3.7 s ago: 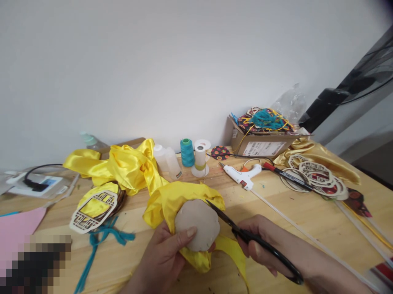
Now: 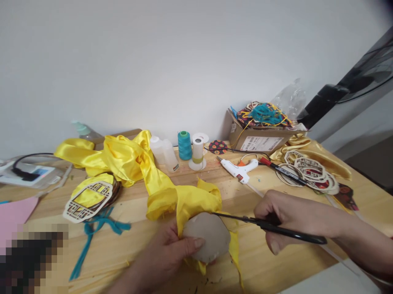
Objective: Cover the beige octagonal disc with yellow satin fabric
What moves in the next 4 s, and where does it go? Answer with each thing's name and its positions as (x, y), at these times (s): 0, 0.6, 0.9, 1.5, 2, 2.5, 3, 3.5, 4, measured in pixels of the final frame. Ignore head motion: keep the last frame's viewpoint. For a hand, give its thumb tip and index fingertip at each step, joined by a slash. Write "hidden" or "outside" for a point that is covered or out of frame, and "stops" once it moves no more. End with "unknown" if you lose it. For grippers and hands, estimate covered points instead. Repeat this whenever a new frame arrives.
black scissors: (260, 222) (257, 223) (257, 222) (253, 223) (252, 224) (252, 224) (253, 223) (254, 223) (256, 224)
beige octagonal disc: (206, 237) (207, 239) (208, 240) (206, 240) (207, 240) (207, 239) (207, 241) (208, 243) (208, 247)
left hand: (206, 240)/(210, 224) (205, 242)/(210, 227) (206, 245)/(213, 232) (205, 244)/(211, 227) (205, 242)/(213, 226) (206, 242)/(212, 226) (206, 244)/(212, 230) (208, 246)/(214, 233) (208, 250)/(217, 232)
right hand: (265, 257)/(282, 241) (263, 259)/(278, 247) (264, 259)/(278, 250) (260, 263)/(272, 250) (260, 262)/(271, 245) (255, 259)/(272, 247) (262, 261)/(272, 241) (262, 260)/(276, 238) (264, 260)/(277, 240)

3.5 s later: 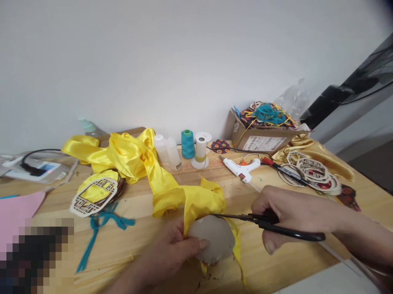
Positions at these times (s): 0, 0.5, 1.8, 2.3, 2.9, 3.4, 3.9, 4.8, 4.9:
black scissors: (257, 220) (259, 221) (262, 226) (267, 229) (258, 231) (255, 230) (256, 231) (251, 234) (252, 234)
beige octagonal disc: (211, 238) (212, 243) (214, 250) (212, 257) (214, 259) (213, 259) (212, 260) (215, 262) (216, 262)
yellow satin fabric: (184, 196) (185, 198) (187, 202) (186, 205) stops
left hand: (211, 242)/(217, 229) (212, 245)/(221, 228) (216, 256)/(223, 242) (213, 265)/(223, 246) (216, 266)/(225, 246) (213, 269)/(222, 250) (214, 268)/(225, 245) (214, 268)/(231, 243) (213, 269)/(230, 243)
right hand: (265, 256)/(278, 235) (267, 256)/(280, 237) (273, 263)/(288, 239) (283, 277)/(294, 241) (268, 270)/(283, 240) (263, 266)/(280, 241) (267, 271)/(281, 240) (260, 278)/(275, 246) (259, 279)/(275, 248)

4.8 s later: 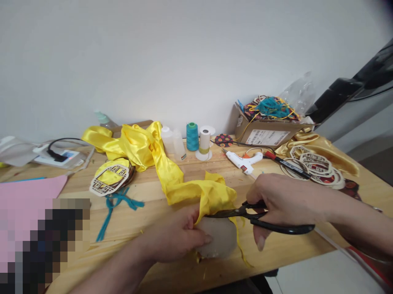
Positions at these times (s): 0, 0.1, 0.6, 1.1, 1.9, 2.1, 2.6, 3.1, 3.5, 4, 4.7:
black scissors: (249, 213) (249, 212) (248, 212) (252, 212) (246, 212) (248, 212) (262, 197) (261, 194) stops
beige octagonal disc: (216, 236) (216, 236) (214, 235) (214, 234) (216, 236) (215, 237) (195, 216) (204, 220) (207, 224) (209, 224) (209, 217)
yellow satin fabric: (192, 190) (192, 190) (191, 190) (192, 190) (192, 190) (192, 190) (180, 179) (183, 180) (185, 181) (186, 181) (185, 178)
left hand: (214, 240)/(230, 222) (213, 241)/(229, 222) (211, 241)/(227, 221) (212, 242)/(228, 222) (211, 243)/(232, 219) (212, 244)/(232, 221) (195, 220)/(204, 197) (202, 224)/(210, 196) (204, 229)/(216, 200) (204, 228)/(224, 199) (204, 205)/(211, 200)
right hand: (254, 247)/(271, 225) (253, 247)/(270, 227) (254, 245)/(270, 230) (258, 245)/(275, 219) (250, 248)/(267, 226) (256, 253)/(269, 224) (264, 202)/(271, 204) (224, 200)/(223, 195) (203, 218)/(211, 218) (204, 216)/(205, 220) (208, 200)/(213, 207)

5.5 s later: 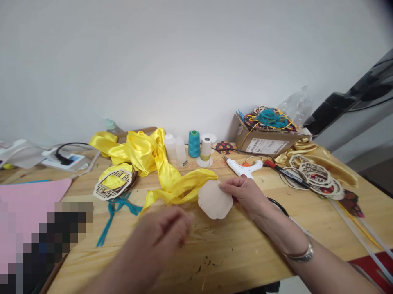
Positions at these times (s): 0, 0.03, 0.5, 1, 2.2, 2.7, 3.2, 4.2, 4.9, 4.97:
black scissors: (273, 203) (273, 203) (273, 203) (273, 203) (273, 203) (273, 203) (256, 202) (249, 229) (236, 219) (236, 219)
beige octagonal disc: (215, 199) (215, 199) (212, 203) (208, 213) (199, 217) (195, 224) (188, 219) (186, 221) (191, 227) (192, 228)
yellow satin fabric: (181, 185) (181, 184) (180, 184) (181, 184) (181, 185) (184, 194) stops
left hand: (191, 216)/(189, 227) (201, 227)/(199, 241) (191, 191)/(198, 182) (206, 206)/(202, 192) (206, 213)/(204, 203) (201, 219)/(201, 211) (195, 215)/(190, 197) (191, 217)/(192, 208) (197, 222)/(200, 214) (198, 223)/(201, 215)
right hand: (218, 184)/(220, 191) (217, 184)/(220, 190) (215, 187)/(218, 194) (211, 195)/(215, 202) (212, 196)/(212, 203) (217, 182)/(209, 181) (266, 213)/(260, 206) (250, 258)/(239, 245) (233, 237)/(237, 243) (232, 236)/(236, 243)

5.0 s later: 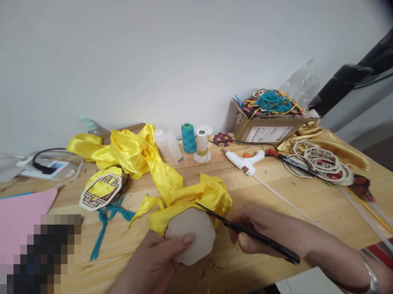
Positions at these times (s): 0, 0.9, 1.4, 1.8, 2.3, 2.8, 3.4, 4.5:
beige octagonal disc: (190, 235) (191, 237) (193, 239) (193, 239) (193, 240) (194, 238) (194, 239) (196, 244)
left hand: (196, 230)/(199, 219) (197, 231)/(201, 222) (199, 233)/(204, 223) (199, 235)/(205, 227) (198, 236)/(205, 229) (199, 236)/(203, 228) (199, 234)/(204, 223) (204, 241)/(207, 240)
right hand: (235, 248)/(241, 248) (235, 254)/(244, 246) (239, 254)/(252, 245) (237, 254)/(257, 244) (239, 259)/(254, 247) (238, 255)/(253, 245) (235, 256)/(245, 252) (249, 278)/(250, 251)

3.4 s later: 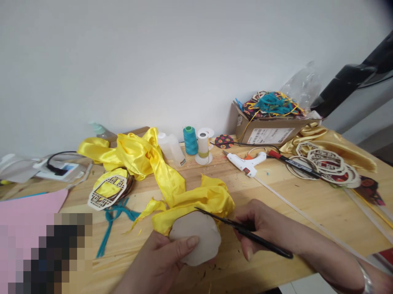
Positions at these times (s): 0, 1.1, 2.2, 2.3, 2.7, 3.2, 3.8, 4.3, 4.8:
black scissors: (238, 229) (243, 233) (249, 229) (250, 230) (249, 232) (248, 233) (249, 235) (244, 236) (245, 238)
beige octagonal disc: (195, 238) (197, 243) (198, 249) (198, 249) (201, 252) (202, 255) (202, 256) (203, 256) (205, 258)
left hand: (200, 234)/(204, 223) (205, 241)/(207, 239) (203, 248)/(207, 250) (204, 249)/(207, 253) (205, 252)/(210, 257) (208, 255)/(216, 224) (209, 257)/(219, 227) (207, 256)/(216, 222) (210, 257)/(219, 224)
right hand: (236, 256)/(245, 253) (248, 277)/(250, 252) (257, 272)/(270, 247) (258, 278)/(269, 248) (259, 285)/(267, 255) (254, 268)/(268, 263) (258, 284)/(271, 253) (253, 288)/(261, 257) (252, 280)/(268, 258)

